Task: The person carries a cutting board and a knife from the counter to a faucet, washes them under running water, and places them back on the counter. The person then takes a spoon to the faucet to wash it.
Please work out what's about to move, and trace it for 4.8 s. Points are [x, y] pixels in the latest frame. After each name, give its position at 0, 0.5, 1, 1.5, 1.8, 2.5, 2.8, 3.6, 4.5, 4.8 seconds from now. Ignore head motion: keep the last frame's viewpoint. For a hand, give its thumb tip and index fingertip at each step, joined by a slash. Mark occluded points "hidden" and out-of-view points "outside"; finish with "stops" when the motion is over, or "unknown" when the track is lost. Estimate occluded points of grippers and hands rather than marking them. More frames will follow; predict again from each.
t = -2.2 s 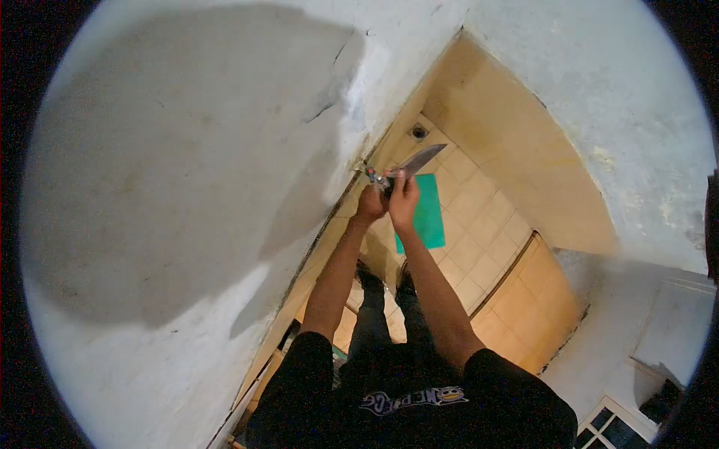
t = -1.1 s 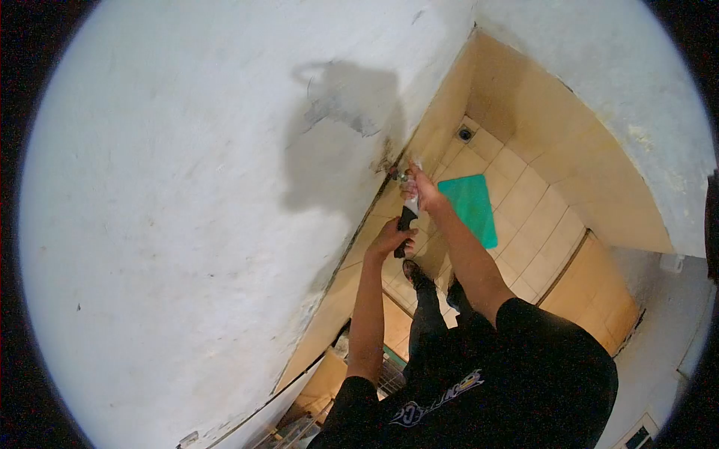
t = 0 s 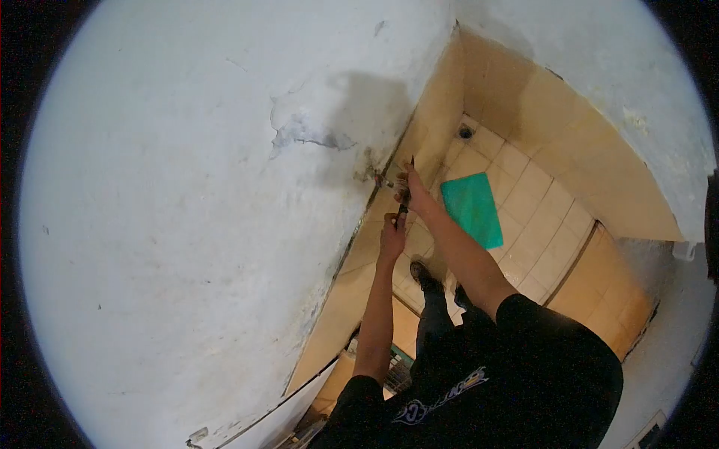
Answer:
black-handled kitchen knife: [406, 200] [395, 195] [401, 194] [433, 205] [478, 233] [525, 232] [526, 239] stops
green cutting board: [472, 211] [472, 211] [472, 211] [472, 211] [472, 211] [472, 211] [472, 215] [466, 213] [423, 203] [421, 195]
left hand: [404, 213]/[401, 219] [389, 207]/[404, 214] [399, 202]/[405, 204] [396, 174]/[399, 173] [429, 210]/[430, 208] [451, 224]/[442, 221] [457, 225]/[448, 228] [445, 230]/[446, 222] [417, 266]/[416, 256] [414, 259]/[412, 245]
right hand: [405, 163]/[398, 175] [391, 190]/[388, 196] [401, 194]/[402, 194] [428, 211]/[438, 205] [475, 238]/[481, 233] [516, 237]/[524, 233] [494, 226]/[500, 225] [486, 218]/[487, 226] [420, 184]/[430, 171] [427, 199]/[433, 184]

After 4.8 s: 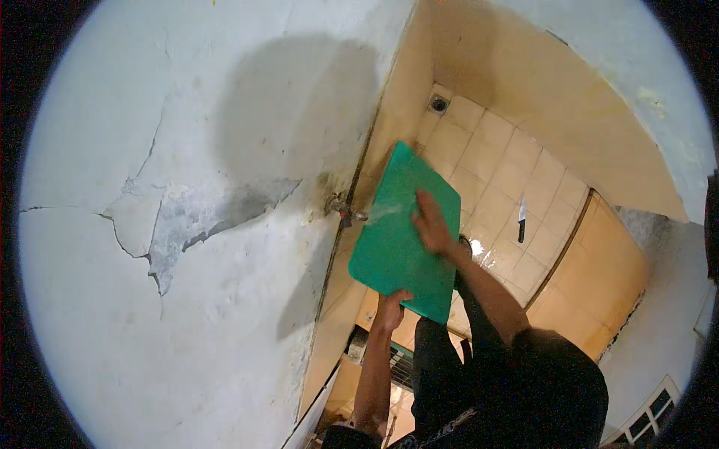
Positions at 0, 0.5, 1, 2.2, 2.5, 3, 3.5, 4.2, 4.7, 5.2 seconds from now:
green cutting board: [409, 233] [405, 234] [399, 248] [404, 254] [418, 246] [405, 248] [421, 245] [497, 208] [441, 225] [401, 244]
left hand: [407, 296]/[401, 276] [399, 298]/[394, 276] [394, 309]/[385, 284] [403, 274]/[398, 249] [402, 269]/[401, 244] [394, 274]/[391, 251] [392, 255]/[387, 245] [412, 190]/[407, 195] [424, 199]/[409, 180] [373, 210]/[399, 196]
right hand: [413, 215]/[418, 192] [420, 207]/[426, 187] [401, 210]/[411, 188] [389, 228]/[391, 192] [383, 221]/[384, 196] [418, 195]/[430, 192] [462, 244]/[446, 244] [529, 259]/[532, 241] [461, 262]/[476, 238] [423, 279]/[429, 258]

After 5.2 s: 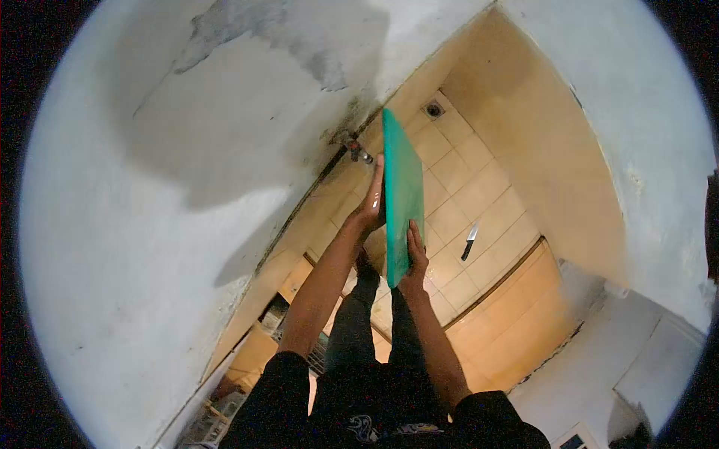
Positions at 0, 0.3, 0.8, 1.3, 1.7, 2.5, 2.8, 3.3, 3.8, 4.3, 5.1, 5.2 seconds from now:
green cutting board: [402, 196] [401, 212] [388, 216] [378, 216] [397, 208] [443, 231] [438, 220] [388, 215] [370, 227] [391, 209] [445, 208] [460, 207]
left hand: [379, 158]/[397, 160] [396, 211]/[399, 194] [366, 254]/[361, 225] [353, 273]/[349, 248] [394, 246]/[392, 218] [398, 175]/[390, 159] [376, 203]/[372, 186] [369, 264]/[366, 232] [348, 280]/[339, 245] [387, 236]/[382, 204] [386, 191]/[379, 185] [388, 191]/[389, 189]
right hand: [396, 248]/[411, 226] [397, 262]/[408, 232] [393, 184]/[401, 165] [403, 176]/[411, 166] [392, 198]/[402, 184] [508, 269]/[501, 252] [531, 226]/[519, 220] [404, 169]/[412, 154] [369, 171]/[376, 152] [370, 275]/[386, 230] [493, 265]/[512, 231] [523, 272]/[546, 239]

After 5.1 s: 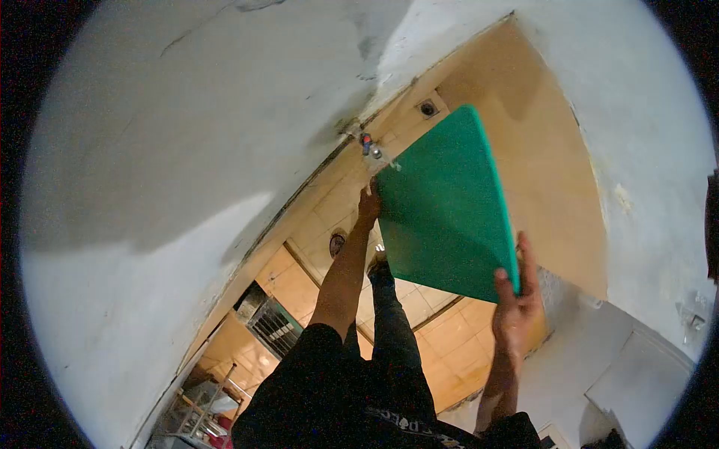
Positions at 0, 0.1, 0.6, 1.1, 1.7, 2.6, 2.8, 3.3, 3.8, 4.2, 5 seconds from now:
green cutting board: [443, 209] [460, 209] [432, 208] [400, 199] [376, 226] [354, 251] [360, 260] [418, 279] [443, 288] [446, 274] [397, 216]
left hand: [378, 185]/[371, 179] [382, 186]/[381, 184] [369, 220]/[369, 207] [397, 236]/[389, 218] [368, 242]/[357, 225] [349, 265]/[341, 244] [352, 273]/[346, 252] [401, 297]/[394, 279] [446, 334]/[437, 315] [426, 342]/[415, 320] [385, 244]/[373, 230]
right hand: [500, 270]/[518, 239] [528, 279]/[548, 250] [517, 222]/[522, 213] [412, 199]/[413, 171] [400, 147]/[395, 138] [354, 157]/[358, 145] [422, 203]/[431, 201] [442, 248]/[444, 233] [474, 259]/[459, 251] [487, 236]/[471, 231] [447, 246]/[453, 247]

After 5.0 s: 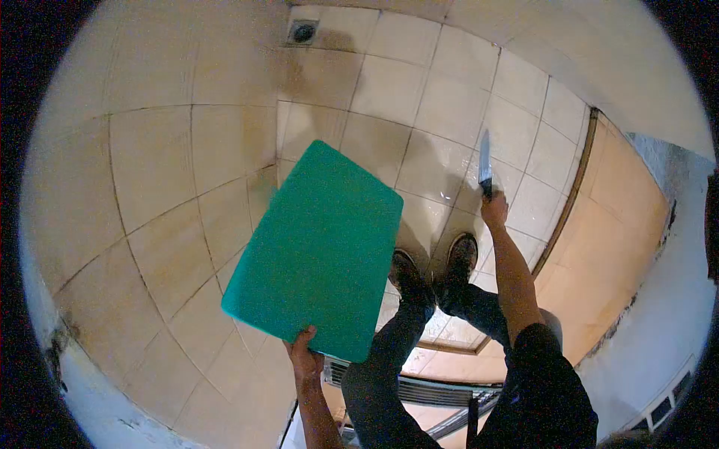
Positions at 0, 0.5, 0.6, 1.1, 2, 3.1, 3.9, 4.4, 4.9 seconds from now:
black-handled kitchen knife: [485, 172] [470, 184] [471, 183] [454, 354] outside hidden hidden hidden outside
green cutting board: [320, 251] [333, 269] [344, 258] [351, 361] hidden hidden outside outside outside
left hand: [313, 330]/[291, 310] [338, 338]/[314, 319] [344, 327]/[320, 308] [355, 431]/[340, 407] unknown
right hand: [483, 196]/[494, 190] [455, 200]/[472, 204] [452, 194]/[469, 198] [459, 380]/[466, 352] outside unknown

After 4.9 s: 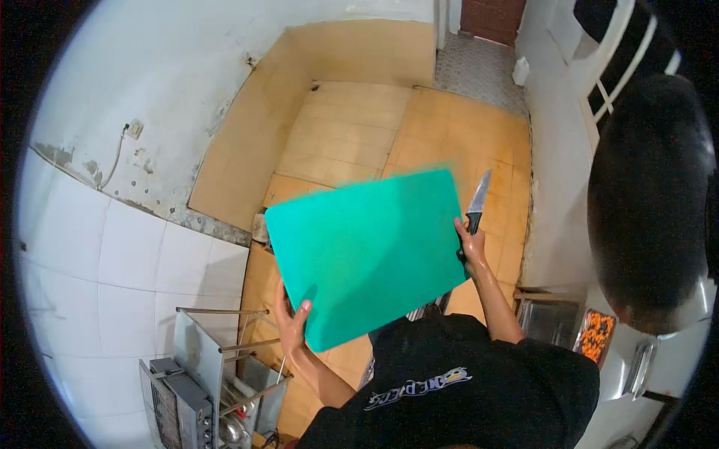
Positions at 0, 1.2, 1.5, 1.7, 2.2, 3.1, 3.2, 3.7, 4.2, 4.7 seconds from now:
black-handled kitchen knife: [476, 208] [474, 397] [481, 412] [499, 416] [545, 431] [588, 436] [600, 425] [637, 396] [639, 382] [629, 376]
green cutting board: [368, 255] outside outside outside outside outside outside [609, 426] [620, 398] [616, 386]
left hand: [313, 297]/[287, 273] outside outside outside unknown
right hand: [457, 219]/[464, 229] [466, 410]/[459, 409] [476, 421]/[468, 418] [493, 429]/[484, 423] [543, 442]/[536, 438] [587, 445]/[584, 438] [598, 435]/[598, 425] [629, 410]/[630, 403] [634, 395]/[635, 390] [623, 391]/[627, 384]

